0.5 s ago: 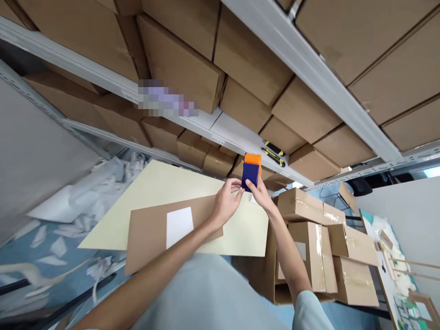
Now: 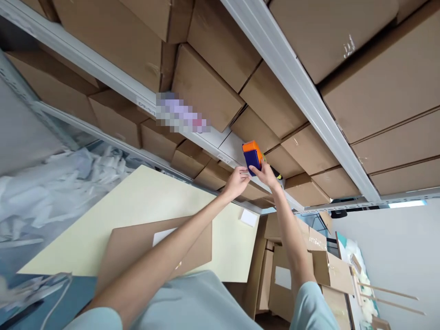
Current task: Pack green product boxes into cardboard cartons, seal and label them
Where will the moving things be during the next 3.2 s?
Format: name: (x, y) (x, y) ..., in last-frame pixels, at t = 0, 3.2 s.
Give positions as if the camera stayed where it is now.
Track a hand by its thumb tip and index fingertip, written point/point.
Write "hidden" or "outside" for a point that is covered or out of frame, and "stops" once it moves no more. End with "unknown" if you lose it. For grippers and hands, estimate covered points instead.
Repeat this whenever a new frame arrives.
sealed cardboard carton with white label: (155, 252) (185, 223)
left hand: (249, 178)/(246, 171) (121, 234)/(136, 234)
right hand: (249, 165)/(254, 167) (219, 247)/(214, 241)

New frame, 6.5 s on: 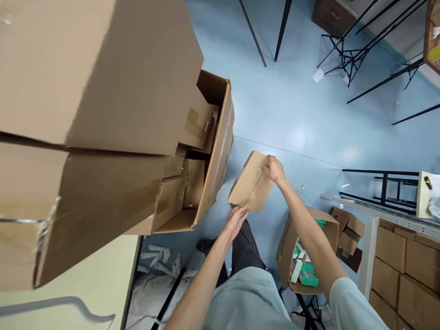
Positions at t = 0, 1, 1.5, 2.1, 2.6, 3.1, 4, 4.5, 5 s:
sealed cardboard carton with white label: (251, 182) (261, 157) (249, 151) stops
left hand: (247, 206)/(243, 207) (247, 152)/(242, 149) (243, 171)/(234, 164) (219, 219)/(215, 203) unknown
right hand: (262, 165)/(265, 157) (274, 155)/(275, 156) (268, 166)/(271, 166) (236, 203)/(240, 199) outside unknown

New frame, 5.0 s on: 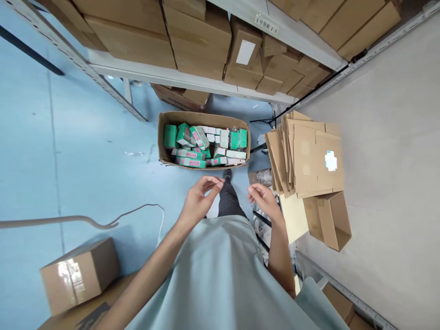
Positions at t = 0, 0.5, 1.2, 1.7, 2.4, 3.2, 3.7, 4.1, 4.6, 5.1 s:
green and pink product box: (243, 138) (243, 138) (243, 138) (241, 142) (239, 146) (226, 151) (231, 147) (267, 181) (283, 271) outside
left hand: (223, 183)/(217, 184) (228, 136)/(223, 140) (232, 137)/(230, 142) (230, 145)/(230, 144) (229, 146)/(231, 145) (213, 153)/(218, 154) (227, 157)/(232, 153) (262, 184)/(269, 188) (302, 274)/(303, 285) outside
right hand: (247, 188)/(246, 192) (246, 140)/(245, 140) (234, 132)/(236, 134) unknown

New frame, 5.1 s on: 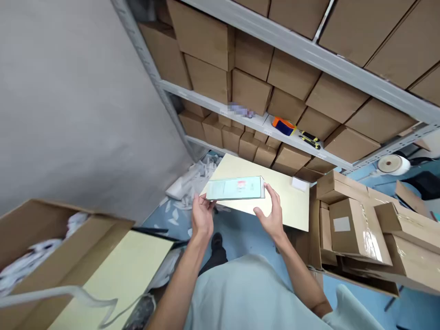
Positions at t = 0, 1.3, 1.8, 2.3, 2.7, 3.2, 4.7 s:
green and pink product box: (235, 188) (240, 183) (237, 180) (234, 176) (230, 169) (223, 160) (216, 165)
left hand: (194, 192)/(209, 192) (230, 188)/(227, 192) (232, 189)/(228, 182) (230, 184)/(228, 181) (221, 181)/(226, 176) (221, 176)/(221, 167) (213, 177)/(213, 175)
right hand: (253, 207)/(265, 184) (252, 180)/(251, 179) (246, 178)/(247, 174) (239, 183)/(244, 183) (230, 175)/(236, 173) (220, 172)/(236, 165) (217, 176)/(231, 169)

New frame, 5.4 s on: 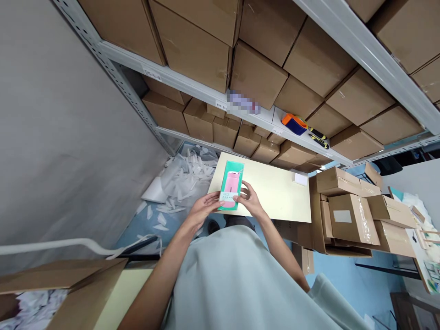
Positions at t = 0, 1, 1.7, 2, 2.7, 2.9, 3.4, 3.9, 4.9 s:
left hand: (226, 200)/(223, 192) (228, 197)/(221, 191) (229, 200)/(226, 190) (234, 196)/(223, 188) (235, 199)/(228, 191) (236, 198)/(226, 189) (233, 199)/(230, 193) (238, 203)/(230, 193) (235, 204)/(227, 189)
right hand: (232, 197)/(239, 181) (232, 191)/(241, 177) (232, 198)/(240, 178) (231, 192)/(247, 173) (237, 192)/(248, 176) (232, 193)/(249, 175) (234, 194)/(244, 177) (232, 194)/(246, 178) (243, 195)/(250, 174)

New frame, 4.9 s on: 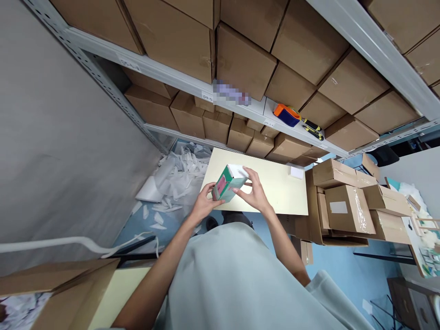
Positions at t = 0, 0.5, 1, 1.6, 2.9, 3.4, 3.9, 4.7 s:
green and pink product box: (229, 183) (227, 186) (231, 186) (237, 183) (229, 176) (219, 161) (216, 157) (207, 169)
left hand: (226, 199)/(218, 185) (223, 198)/(216, 186) (227, 204)/(216, 193) (221, 190)/(224, 192) (224, 193)/(220, 189) (217, 174)/(211, 175) unknown
right hand: (232, 190)/(240, 168) (235, 184)/(241, 176) (247, 184)/(250, 175) (252, 170)/(251, 167) (235, 167)/(235, 167) (218, 154)/(219, 152) (218, 158)/(223, 150) (204, 195)/(200, 183)

